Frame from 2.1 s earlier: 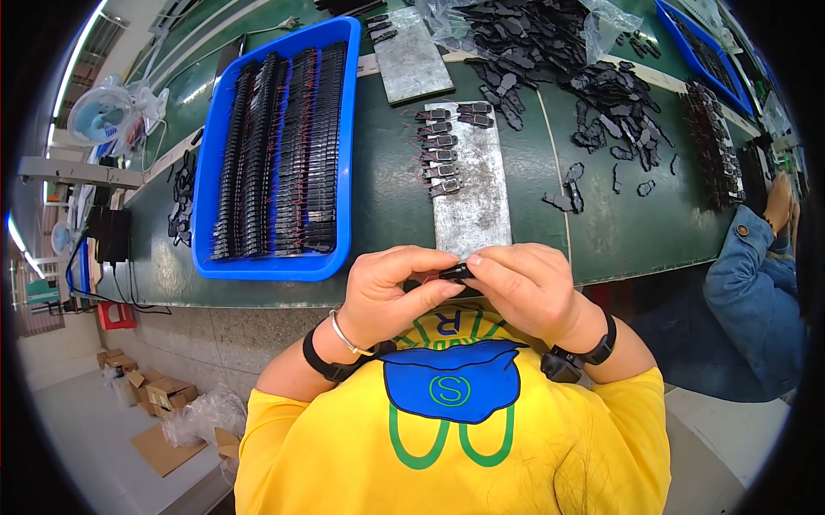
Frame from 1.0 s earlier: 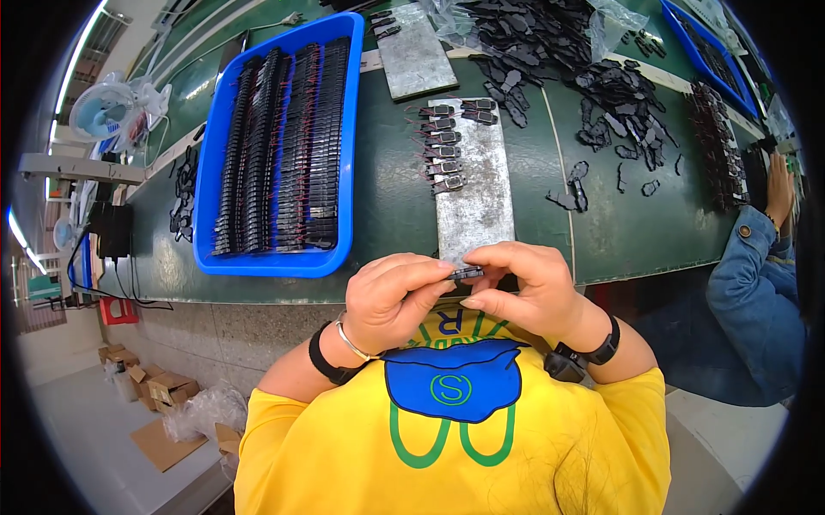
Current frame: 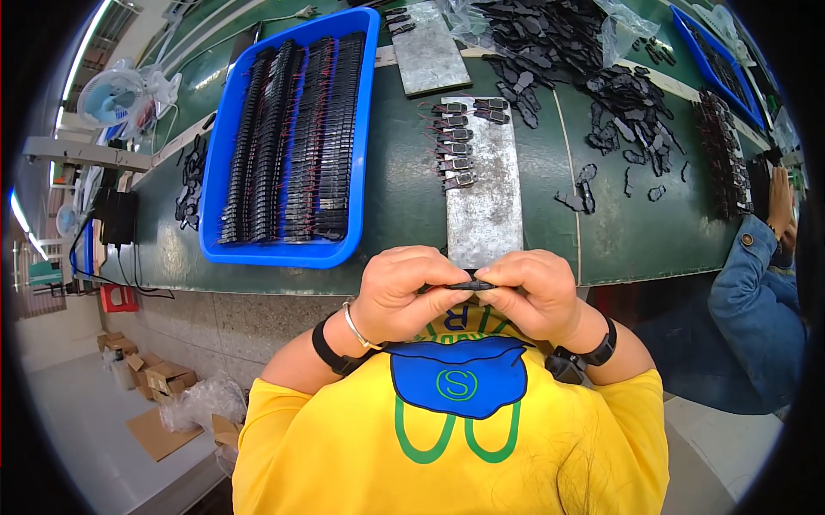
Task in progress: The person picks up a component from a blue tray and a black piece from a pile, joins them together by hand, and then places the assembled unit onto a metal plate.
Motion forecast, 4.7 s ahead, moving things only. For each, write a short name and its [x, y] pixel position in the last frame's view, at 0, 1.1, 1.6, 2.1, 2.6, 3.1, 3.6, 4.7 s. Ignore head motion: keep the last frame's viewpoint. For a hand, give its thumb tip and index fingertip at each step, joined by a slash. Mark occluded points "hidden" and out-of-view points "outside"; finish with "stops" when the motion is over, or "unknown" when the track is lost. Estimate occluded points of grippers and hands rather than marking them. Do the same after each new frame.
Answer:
black wired component with cover: [470, 285] [466, 306] [289, 104] hidden hidden hidden hidden hidden
small black wired component: [460, 180] [460, 180] [460, 180] [460, 180] [460, 180] [460, 180] [465, 182] [489, 244]
left hand: [464, 298]/[464, 281] [433, 309]/[438, 295] [270, 105]/[287, 107] [317, 47]/[318, 38] [314, 45]/[313, 40] [301, 27]/[300, 22] [168, 216]/[185, 218] [475, 251]/[477, 236]
right hand: [481, 298]/[484, 281] [489, 308]/[501, 300] [569, 247]/[579, 252] [566, 237]/[578, 244] [565, 236]/[576, 243] [545, 228]/[553, 220] [478, 191]/[475, 172] [492, 260]/[496, 235]

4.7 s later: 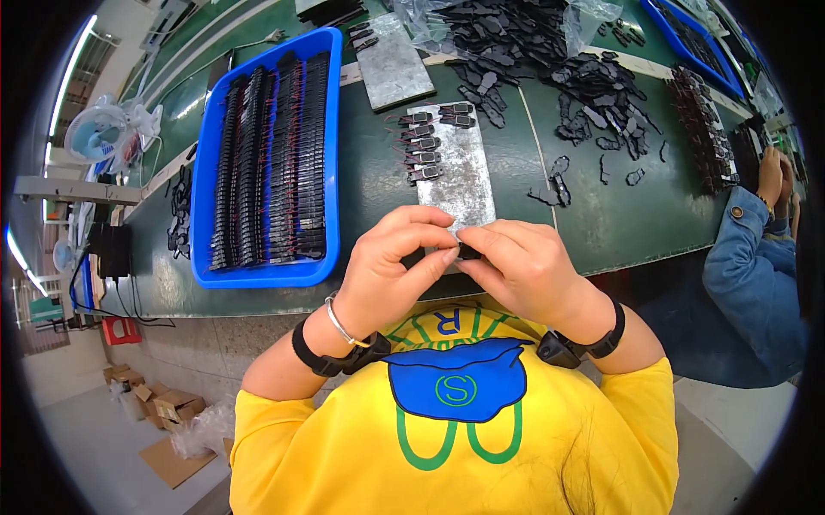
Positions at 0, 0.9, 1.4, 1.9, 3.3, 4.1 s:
small black wired component: [462, 248] [462, 243] [465, 244] [461, 247] [457, 285] hidden
flat black cover piece: [561, 191] [561, 191] [561, 191] [561, 191] [546, 193] [544, 209]
left hand: [450, 256]/[451, 242] [452, 260]/[455, 239] [445, 240]/[452, 239] [435, 235]/[444, 240] [426, 270]/[431, 273] unknown
right hand: [470, 263]/[469, 238] [481, 258]/[477, 241] [490, 260]/[483, 245] [483, 265]/[480, 245] [555, 204]/[553, 186] [550, 230]/[553, 209]

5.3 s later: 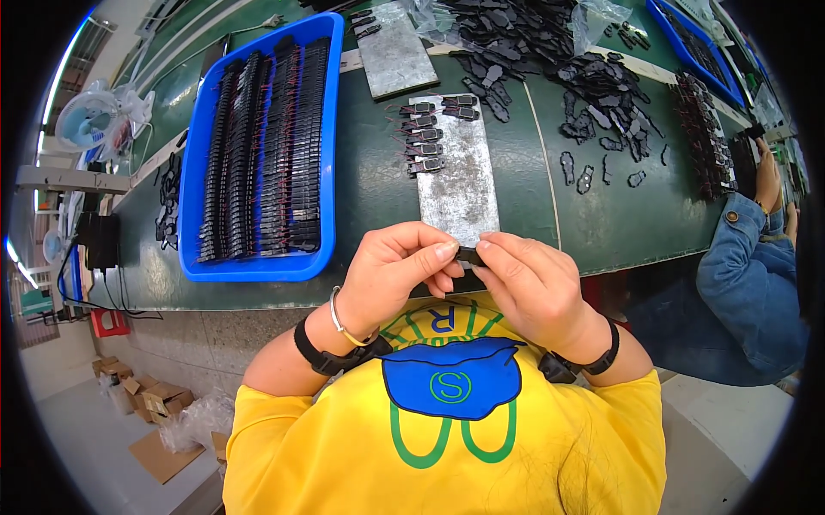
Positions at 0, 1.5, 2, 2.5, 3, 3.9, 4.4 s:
small black wired component: [467, 259] [455, 276] [463, 277] [466, 279] [427, 236] hidden hidden
flat black cover piece: [470, 255] [459, 273] [467, 275] [467, 276] [425, 234] hidden hidden
left hand: [443, 246]/[455, 249] [445, 282]/[441, 266] [444, 282]/[452, 257] [450, 287]/[455, 274] [386, 236]/[394, 221] [279, 52]/[276, 49] [362, 213]/[358, 188]
right hand: [488, 268]/[486, 247] [468, 285]/[477, 270] [473, 287]/[480, 270] [475, 288]/[479, 272] [478, 286]/[483, 272] [554, 247]/[558, 246] [460, 169]/[452, 156]

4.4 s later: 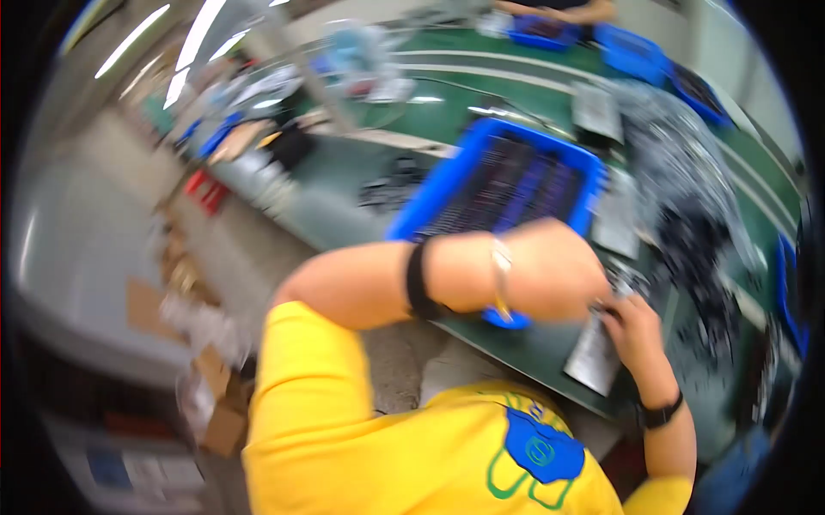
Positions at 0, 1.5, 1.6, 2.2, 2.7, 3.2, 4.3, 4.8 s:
small black wired component: hidden [597, 358] [596, 362] [596, 369] [596, 367] [593, 372] [583, 385] [575, 384]
left hand: [572, 308]/[577, 293] [584, 352]/[590, 349] [584, 353]/[590, 349] [582, 371]/[593, 366] [579, 370]/[588, 360] [590, 362]/[589, 364] [571, 367]/[570, 371] [564, 365]/[562, 370]
right hand: [608, 316]/[609, 305] [592, 369]/[606, 351] [591, 368]/[605, 351] [593, 379]/[604, 365] [599, 381]/[610, 372] [599, 385]/[606, 377] [671, 366]/[678, 352] [667, 355]/[671, 345]

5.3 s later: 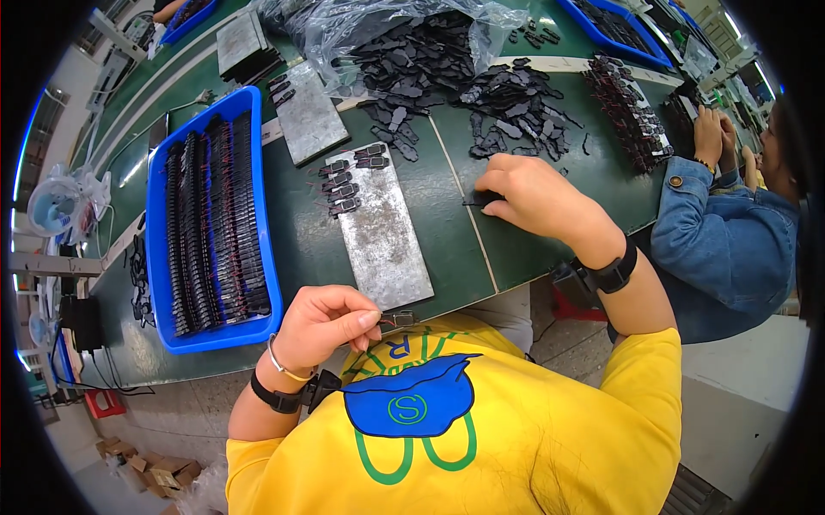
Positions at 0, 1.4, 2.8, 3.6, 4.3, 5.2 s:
small black wired component: [400, 319] [400, 317] [397, 302] [420, 298] [394, 315] [397, 312]
flat black cover piece: [482, 198] [442, 227] [448, 235] [454, 291] [393, 312] [396, 310]
left hand: [368, 315]/[376, 318] [368, 314]/[375, 315] [370, 300]/[377, 302] [392, 294]/[402, 296] [375, 305]/[385, 306] [376, 308]/[389, 308]
right hand: [495, 205]/[486, 187] [458, 246]/[442, 241] [453, 253]/[446, 230] [461, 301]/[459, 279] [416, 319]/[407, 301] [417, 316]/[408, 296]

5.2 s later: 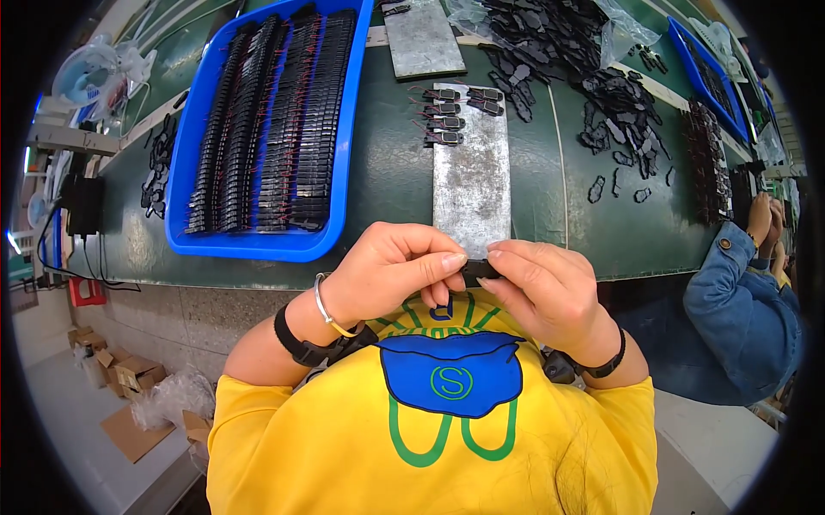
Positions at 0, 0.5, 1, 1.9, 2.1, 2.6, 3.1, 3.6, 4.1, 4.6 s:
left hand: [452, 259]/[463, 263] [450, 264]/[461, 265] [450, 264]/[462, 269] [455, 262]/[467, 269] [455, 263]/[467, 269] [456, 283]/[459, 261] [453, 268]/[464, 264] [452, 261]/[466, 263] [454, 265]/[467, 266] [468, 279]/[465, 265]

